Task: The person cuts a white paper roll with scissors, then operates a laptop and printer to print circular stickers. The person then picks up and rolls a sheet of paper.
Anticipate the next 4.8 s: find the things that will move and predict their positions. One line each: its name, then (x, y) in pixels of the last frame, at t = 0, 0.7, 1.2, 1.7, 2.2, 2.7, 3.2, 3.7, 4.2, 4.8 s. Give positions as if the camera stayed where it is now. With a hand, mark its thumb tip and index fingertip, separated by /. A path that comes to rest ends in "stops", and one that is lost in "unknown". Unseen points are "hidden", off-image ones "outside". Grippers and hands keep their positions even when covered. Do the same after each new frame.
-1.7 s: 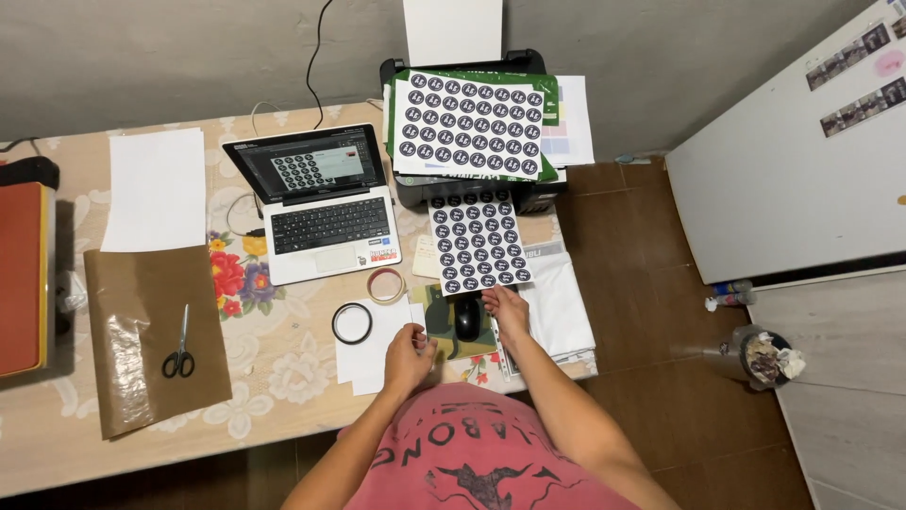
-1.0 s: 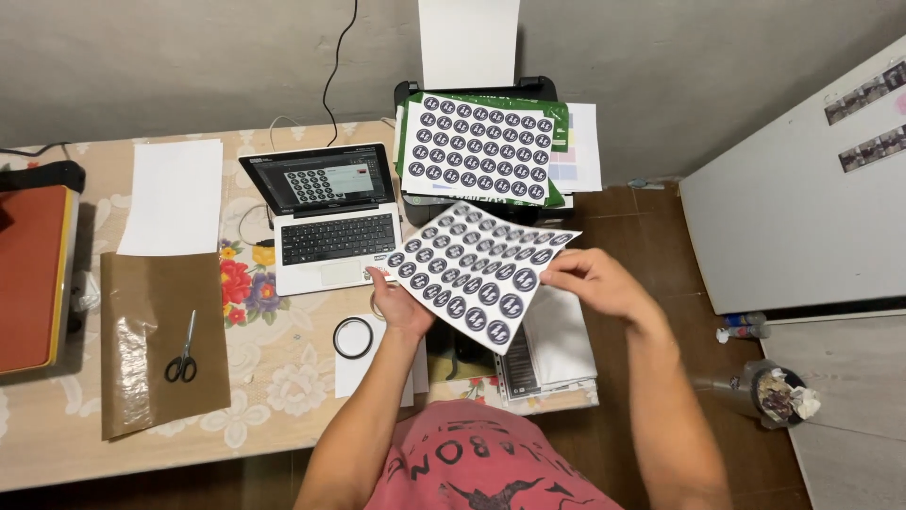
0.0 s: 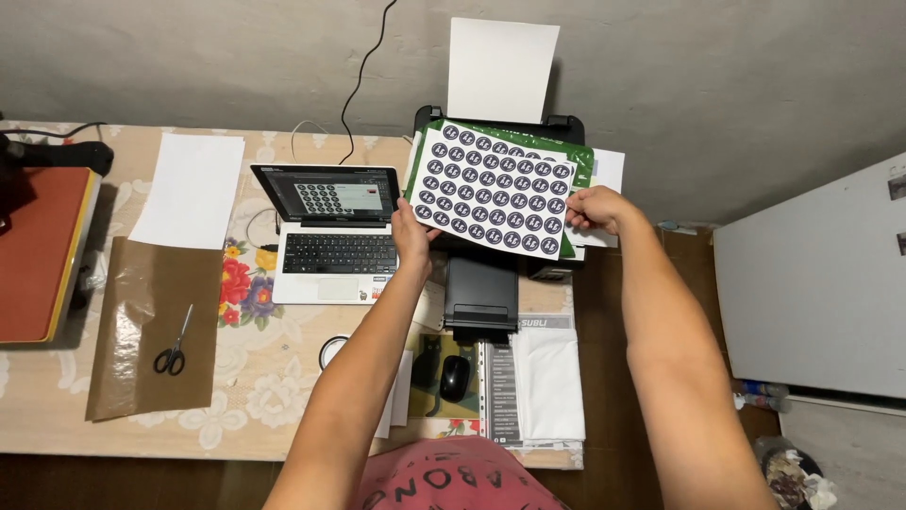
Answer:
left hand: (395, 196)/(414, 207) (326, 331)/(318, 330) (300, 410)/(285, 381) stops
right hand: (566, 202)/(563, 209) (449, 371)/(453, 354) (446, 379)/(455, 356) (457, 381)/(464, 358) (456, 382)/(465, 359) (456, 383)/(464, 359) (451, 379)/(458, 354) stops

